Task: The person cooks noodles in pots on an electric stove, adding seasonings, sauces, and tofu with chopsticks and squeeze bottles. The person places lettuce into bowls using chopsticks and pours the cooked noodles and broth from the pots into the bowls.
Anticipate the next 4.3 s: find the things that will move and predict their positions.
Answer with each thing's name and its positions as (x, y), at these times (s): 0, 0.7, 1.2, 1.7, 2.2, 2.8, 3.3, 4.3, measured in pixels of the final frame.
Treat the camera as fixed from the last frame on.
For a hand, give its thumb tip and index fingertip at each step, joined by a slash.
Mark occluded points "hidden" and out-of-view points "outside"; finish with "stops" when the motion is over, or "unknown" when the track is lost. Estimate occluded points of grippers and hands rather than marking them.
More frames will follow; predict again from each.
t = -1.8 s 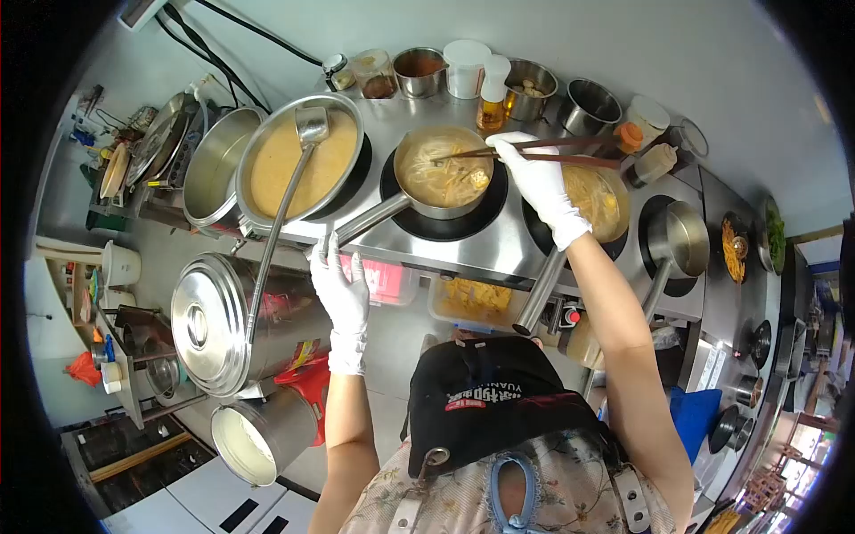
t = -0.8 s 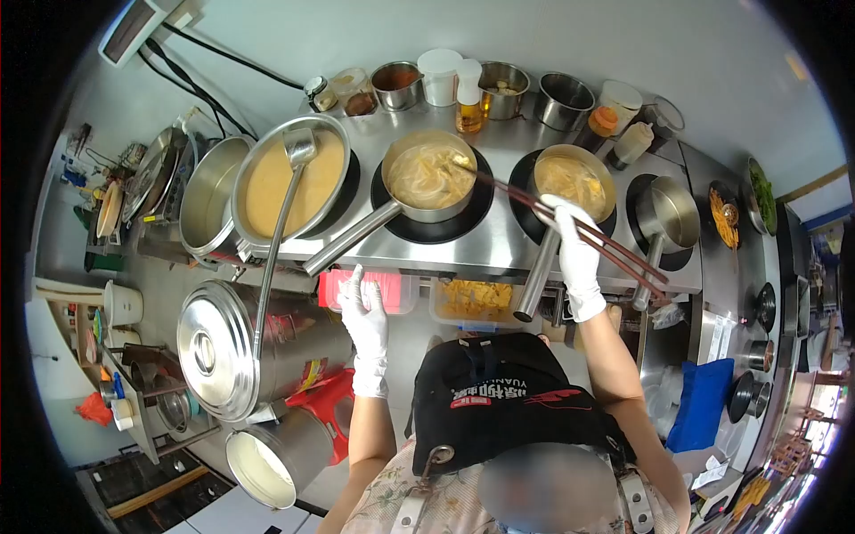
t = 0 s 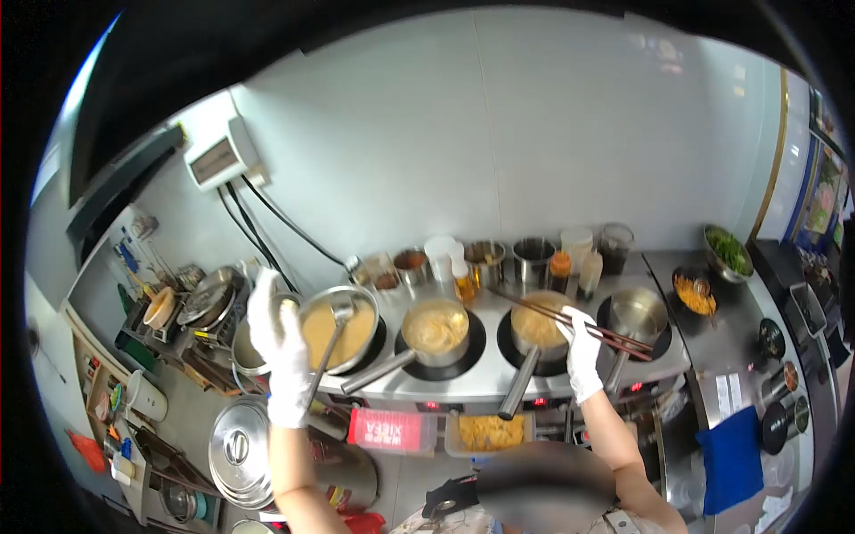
long brown wooden chopsticks: (572, 322) (653, 376) (683, 396) (680, 380) (715, 397) (654, 360) (581, 333) (613, 311)
right hand: (575, 317)/(568, 312) (663, 367)/(654, 364) (695, 384)/(685, 383) (695, 368)/(686, 367) (687, 377)/(677, 370) (652, 348)/(643, 343) (570, 326)/(568, 324) (633, 312)/(624, 310)

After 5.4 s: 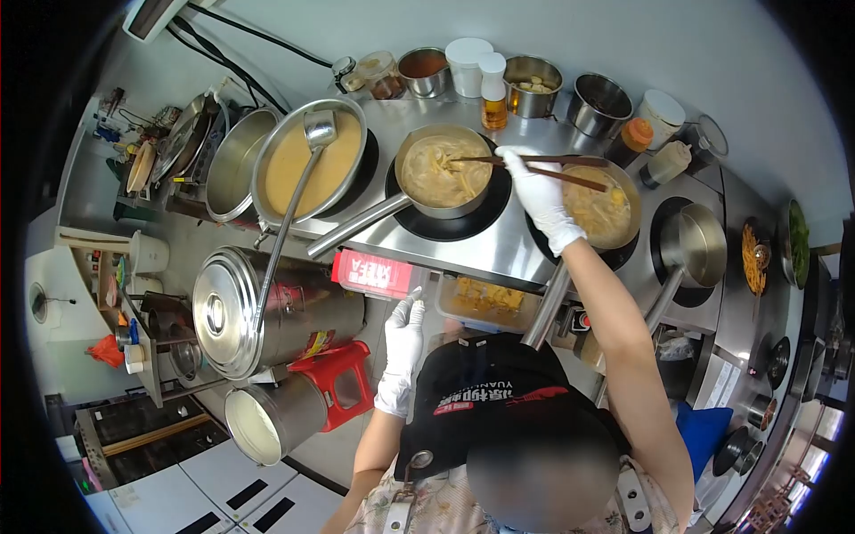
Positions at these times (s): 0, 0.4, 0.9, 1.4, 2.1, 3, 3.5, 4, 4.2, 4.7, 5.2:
long brown wooden chopsticks: (529, 164) (506, 169) (538, 271) (656, 292) (688, 279) (556, 288) (469, 271) (425, 271) (414, 269) (358, 259) (304, 269)
left hand: (418, 302)/(418, 291) (401, 282)/(403, 271) (423, 269)/(428, 256) (472, 265)/(477, 254) (477, 273)/(480, 265) (544, 261)/(553, 265) (436, 227)/(445, 240) (390, 235)/(404, 244) (378, 232)/(391, 241) (331, 232)/(348, 241) (295, 252)/(308, 257)
right hand: (504, 155)/(502, 157) (480, 165)/(477, 166) (521, 254)/(514, 243) (644, 270)/(640, 261) (682, 260)/(677, 251) (589, 296)/(572, 278) (585, 313)/(582, 318) (585, 301)/(571, 302) (589, 302)/(572, 302) (477, 284)/(471, 287) (456, 268)/(444, 273)

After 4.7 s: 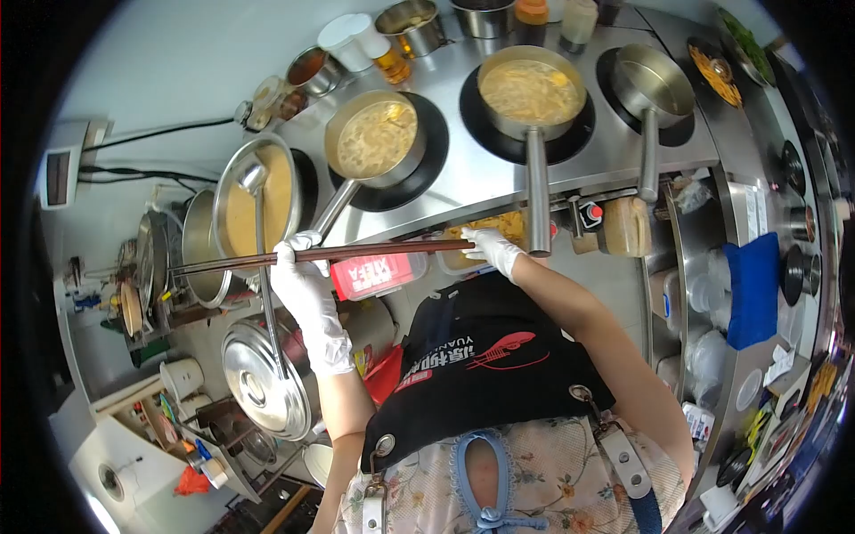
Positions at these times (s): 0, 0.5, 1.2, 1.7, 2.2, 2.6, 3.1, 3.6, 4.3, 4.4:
long brown wooden chopsticks: (318, 254) (279, 293) (404, 224) (541, 167) (405, 184) (405, 204) (402, 198) (361, 235) (321, 261) (331, 252)
translucent squeeze bottle of dark sauce: (577, 23) (577, 23) (577, 23) (577, 23) (578, 21) (594, 13) (601, 63) (553, 58) (421, 82) (414, 85)
left hand: (280, 243)/(299, 243) (263, 282)/(277, 280) (350, 201)/(363, 206) (491, 131)/(533, 128) (353, 173)/(373, 178) (355, 196)/(372, 197) (363, 186)/(380, 188) (329, 226)/(342, 227) (303, 249)/(317, 251) (305, 242)/(320, 244)
right hand: (465, 227)/(462, 233) (438, 222)/(430, 234) (436, 282)/(419, 240) (562, 188)/(545, 160) (568, 22)/(601, 13) (584, 10)/(604, 0) (598, 54)/(593, 45) (565, 75)/(549, 36) (410, 84)/(394, 73) (419, 91)/(398, 70)

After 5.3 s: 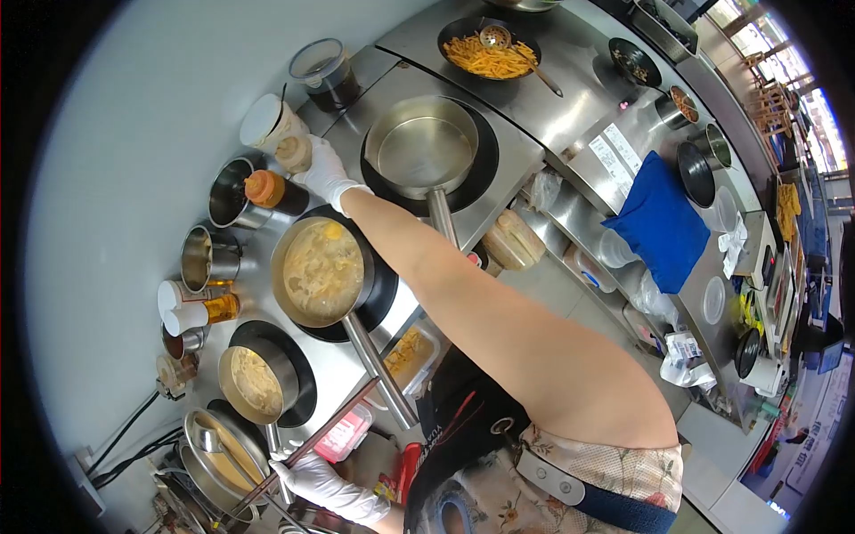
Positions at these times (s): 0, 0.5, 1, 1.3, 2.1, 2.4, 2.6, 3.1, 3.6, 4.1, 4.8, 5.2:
long brown wooden chopsticks: (307, 446) (307, 422) (317, 435) (320, 438) (299, 484) (293, 514) (286, 521) (272, 508) (281, 508) (277, 476) (268, 487) (268, 485)
orange-capped squeeze bottle of red sauce: (277, 194) (277, 194) (277, 194) (277, 194) (277, 194) (277, 194) (277, 194) (277, 182) (225, 232) (238, 349) (241, 293) (252, 310)
left hand: (269, 456)/(276, 449) (262, 440)/(269, 436) (273, 451)/(275, 447) (277, 457)/(280, 450) (273, 494)/(277, 488) (273, 519)/(280, 514) (272, 521)/(281, 516) (261, 506)/(268, 501) (269, 499)/(274, 493) (287, 478)/(268, 474) (283, 491)/(269, 493) (280, 487)/(267, 488)
right hand: (293, 176)/(307, 137) (395, 196)/(386, 168) (598, 202)/(600, 194) (627, 201)/(627, 189) (342, 291)/(326, 285) (242, 358)/(233, 348) (245, 264)/(251, 226) (253, 207)/(270, 169) (200, 265)/(199, 229) (239, 390)/(218, 366) (225, 350)/(224, 344) (231, 360)/(228, 357)

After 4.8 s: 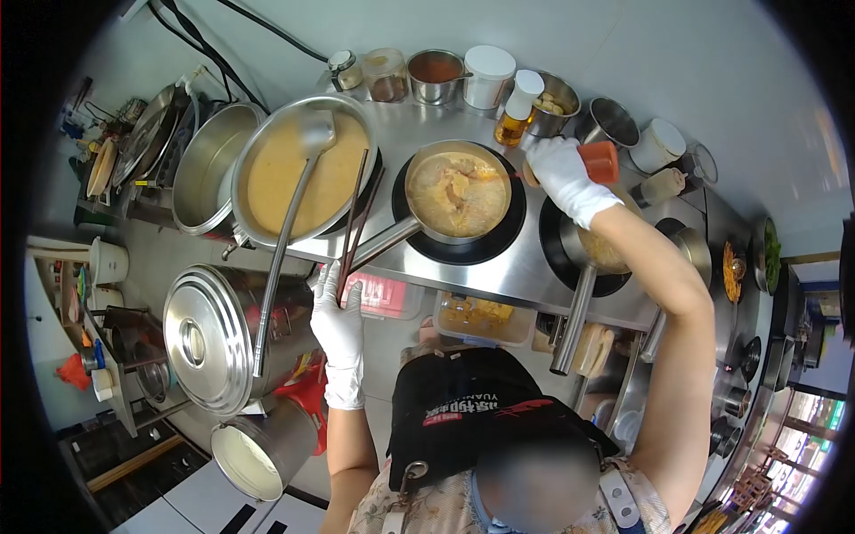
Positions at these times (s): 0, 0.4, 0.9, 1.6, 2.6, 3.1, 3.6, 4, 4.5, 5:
long brown wooden chopsticks: (347, 260) (357, 260) (340, 262) (344, 246) (538, 218) (523, 219) (563, 257) (502, 247) (518, 246) (517, 251)
orange-capped squeeze bottle of red sauce: (574, 164) (551, 175) (564, 145) stops
left hand: (355, 285)/(334, 264) (369, 280)/(348, 259) (362, 267)/(362, 256) (384, 241)/(399, 231) (401, 320)/(422, 321) (416, 315)/(429, 321) (472, 313)/(461, 309) (501, 318)/(491, 297) (502, 303)/(493, 296) (502, 298)/(494, 295)
right hand: (541, 162)/(544, 160) (527, 170)/(525, 164) (557, 140)/(576, 121) (576, 161)/(600, 149) (535, 231)/(526, 215) (520, 234)/(517, 219) (560, 266)/(554, 249) (582, 288)/(585, 263) (596, 284)/(597, 262) (586, 272)/(586, 253)

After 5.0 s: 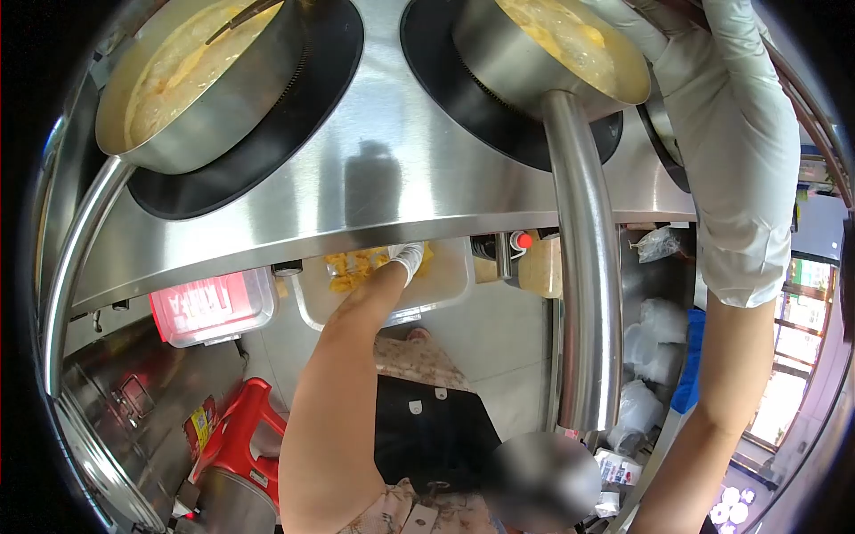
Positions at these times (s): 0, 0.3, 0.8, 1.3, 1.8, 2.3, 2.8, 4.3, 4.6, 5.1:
long brown wooden chopsticks: (247, 16) outside hidden hidden hidden hidden hidden hidden hidden hidden
handful of yellow fried tofu pieces: hidden hidden (367, 287) (127, 180) (206, 61) stops
left hand: (406, 232)/(395, 231) (397, 232)/(390, 234) (366, 275)/(361, 271) unknown

